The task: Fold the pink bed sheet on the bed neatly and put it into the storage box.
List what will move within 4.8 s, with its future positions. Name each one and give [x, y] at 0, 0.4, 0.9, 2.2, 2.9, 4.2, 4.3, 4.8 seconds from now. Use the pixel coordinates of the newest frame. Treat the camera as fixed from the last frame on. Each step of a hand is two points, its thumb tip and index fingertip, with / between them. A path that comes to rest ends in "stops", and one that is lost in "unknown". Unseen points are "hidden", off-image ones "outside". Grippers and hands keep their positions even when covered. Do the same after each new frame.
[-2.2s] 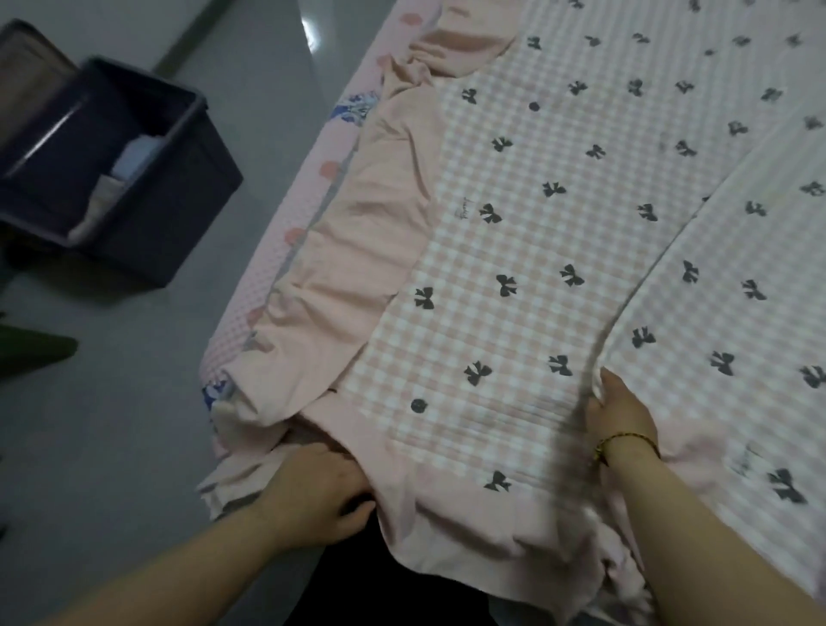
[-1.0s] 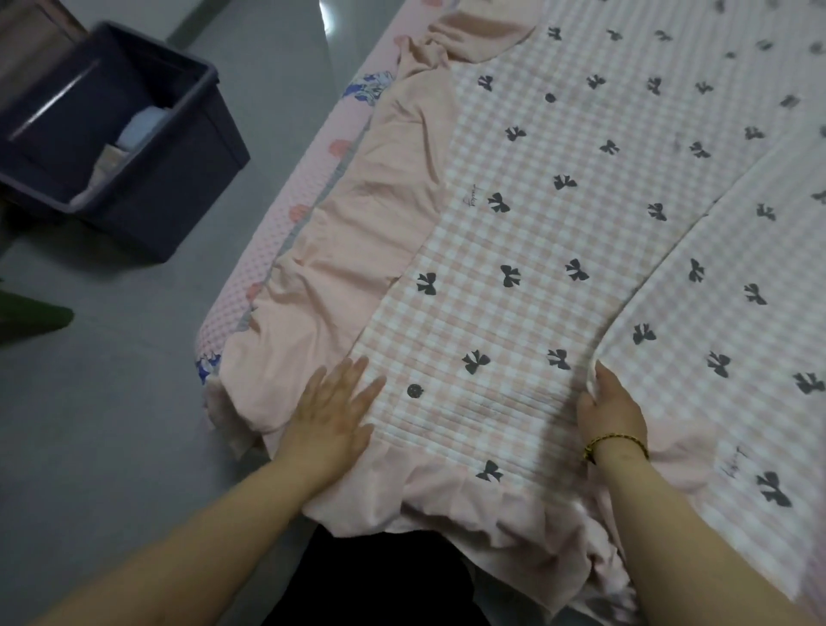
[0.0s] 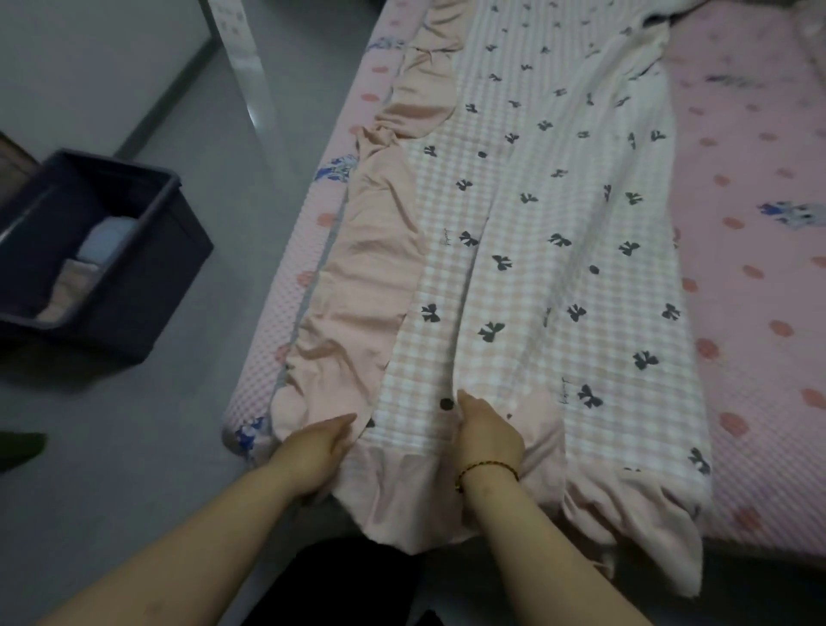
pink checked ruffled bed sheet: [510, 226] [495, 203] [478, 177] [449, 235] [456, 190] [456, 167] [457, 158] [469, 118]
left hand: [351, 429]/[356, 398] [345, 367]/[375, 343] [409, 286]/[413, 301] [336, 324]/[347, 342] [344, 234]/[360, 251] [378, 161]/[401, 170] [378, 162]/[402, 170] [404, 112]/[420, 127]
right hand: [470, 409]/[456, 383] [423, 354]/[420, 357] [385, 360]/[374, 359] [281, 415]/[287, 414] [290, 296]/[316, 298] [338, 255]/[363, 254] [339, 249]/[373, 243] [373, 147]/[390, 170]

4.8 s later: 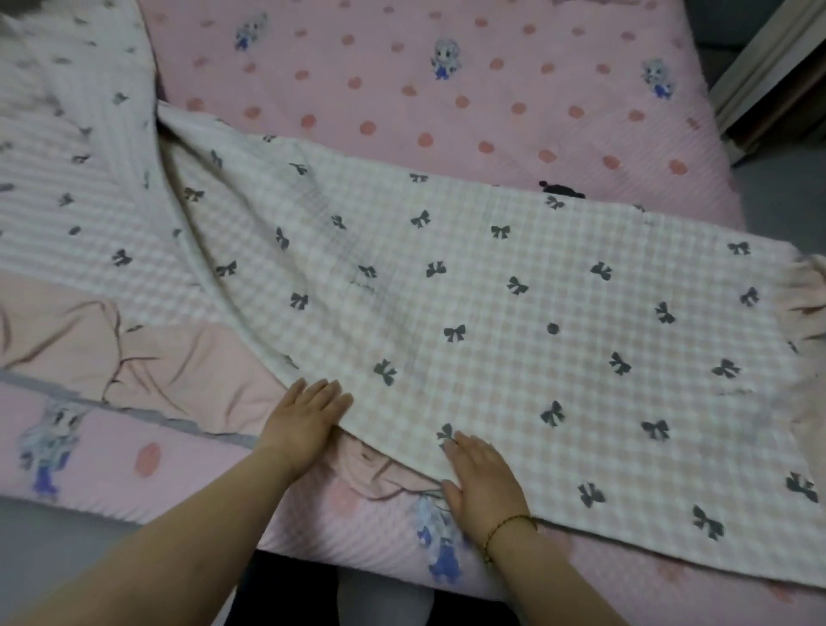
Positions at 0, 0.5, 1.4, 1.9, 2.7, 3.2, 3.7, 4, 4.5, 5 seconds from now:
pink checked ruffled bed sheet: [387, 303] [259, 250] [224, 245] [220, 235] [202, 267] [144, 235] [87, 226] [2, 212] outside outside
left hand: [336, 409]/[351, 384] [179, 322]/[195, 282] [188, 290]/[185, 267] [181, 226]/[130, 192] [74, 370]/[73, 345] [27, 295]/[75, 272] [9, 208]/[32, 219] outside outside outside
right hand: [438, 466]/[450, 436] [248, 338]/[249, 304] [250, 339]/[247, 329] [247, 362]/[236, 349] [227, 407]/[205, 373] [71, 343]/[116, 317] [41, 295]/[55, 280] outside outside outside

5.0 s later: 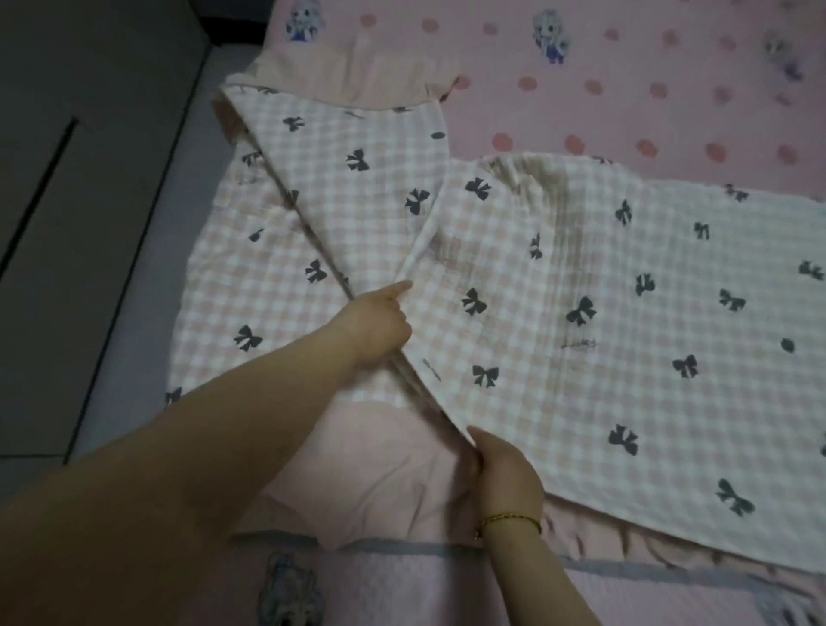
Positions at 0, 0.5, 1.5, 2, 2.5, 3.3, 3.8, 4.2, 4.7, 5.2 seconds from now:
pink checked ruffled bed sheet: [516, 329] [488, 335] [385, 347] [354, 339] [314, 340] [298, 325] [315, 341] [320, 334] [323, 327] [300, 320]
left hand: [377, 339]/[385, 339] [312, 465]/[315, 461] [188, 413]/[226, 388] [194, 327]/[214, 320] [144, 425]/[164, 380] [74, 454]/[66, 449] [52, 496]/[60, 508] [119, 463]/[113, 450] [175, 319]/[168, 316] [117, 407]/[116, 411]
right hand: [478, 434]/[467, 405] [460, 538]/[444, 540] [234, 450]/[243, 446] [234, 480]/[229, 452] [216, 441]/[243, 459] [240, 454]/[253, 434] [233, 496]/[245, 480] [238, 378]/[243, 360] [216, 371]/[225, 331] [219, 366]/[228, 331]

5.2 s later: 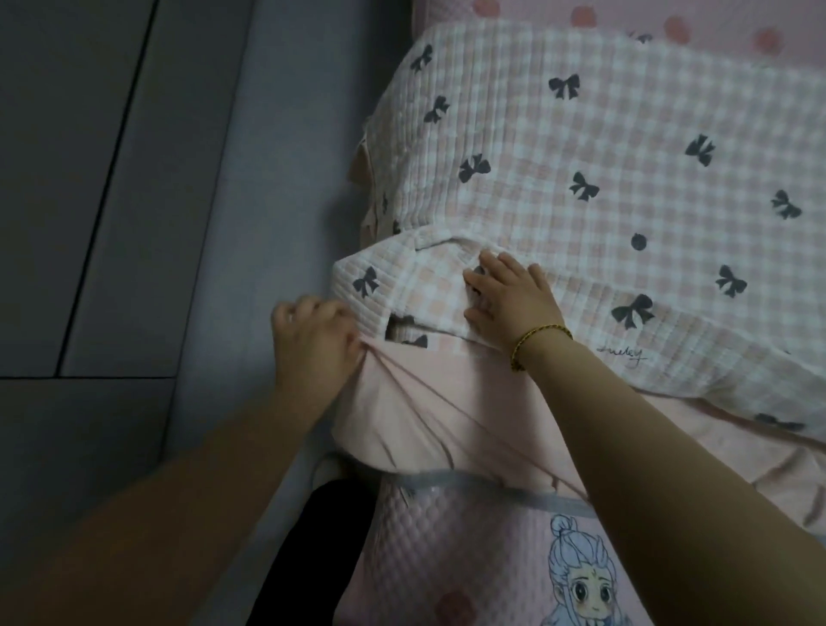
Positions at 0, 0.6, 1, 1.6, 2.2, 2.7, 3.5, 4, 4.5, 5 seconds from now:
pink checked ruffled bed sheet: [594, 258] [599, 249] [637, 270] [648, 328] [745, 327] [777, 345] [665, 274] [598, 226] [585, 251] [578, 247]
left hand: [355, 344]/[348, 348] [415, 279]/[383, 243] [294, 238]/[314, 210] [186, 388]/[218, 359] [486, 489]/[478, 457] [446, 506]/[439, 517] [430, 299]/[443, 280] [446, 86]/[438, 18] [405, 91]/[404, 79] [311, 136]/[309, 129]
right hand: [462, 305]/[458, 264] [531, 282]/[534, 266] [539, 319]/[528, 319] [527, 459]/[503, 449] [660, 506]/[669, 499] [728, 515]/[737, 487] [482, 340]/[535, 331] [483, 339]/[540, 319] [492, 339]/[531, 352] [475, 330]/[522, 339]

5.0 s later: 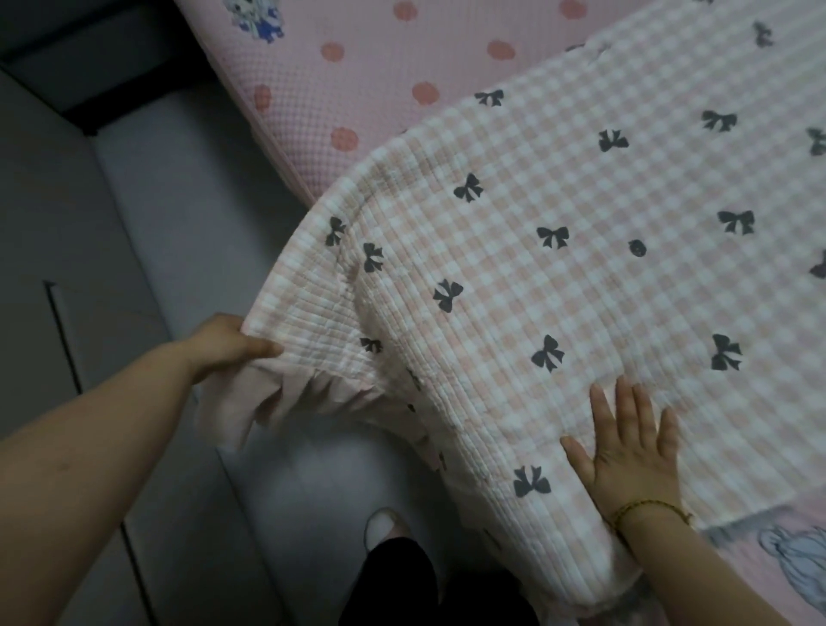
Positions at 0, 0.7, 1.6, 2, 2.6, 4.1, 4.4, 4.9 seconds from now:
pink checked ruffled bed sheet: [581, 284] outside outside outside outside outside outside [805, 136]
left hand: [281, 351]/[272, 341] [484, 221]/[479, 228] [566, 225]/[555, 231] [632, 205]/[620, 214] outside [814, 121]/[811, 99] [701, 220]/[723, 166] [549, 258]/[547, 218]
right hand: [554, 420]/[586, 383] [582, 369]/[614, 288] [562, 230]/[576, 223] [507, 366]/[539, 356] [728, 15]/[745, 11] outside outside [678, 496]/[708, 547]

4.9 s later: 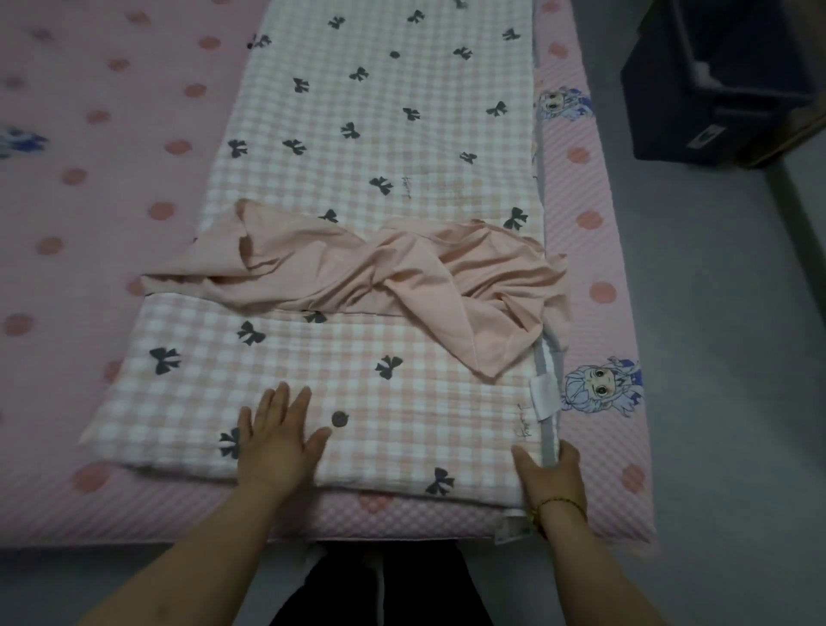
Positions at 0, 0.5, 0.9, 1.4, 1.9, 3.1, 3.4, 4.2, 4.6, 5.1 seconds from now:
pink checked ruffled bed sheet: [368, 226] [343, 255] [326, 263] [297, 259] [272, 256] [346, 250] [356, 155] outside [312, 235] [270, 232]
left hand: [327, 414]/[300, 378] [152, 414]/[141, 412] [117, 418]/[126, 400] [127, 432]/[140, 438] [138, 420]/[130, 432] [232, 408]/[259, 417] [213, 361]/[239, 361] outside [125, 498]/[162, 469] [103, 442]/[142, 414]
right hand: [510, 444]/[544, 439] [511, 483]/[543, 486] [280, 417]/[294, 367] [261, 353]/[283, 345] [211, 293]/[238, 287] [435, 451]/[420, 450] [460, 396]/[457, 398] [770, 19]/[776, 11] unknown

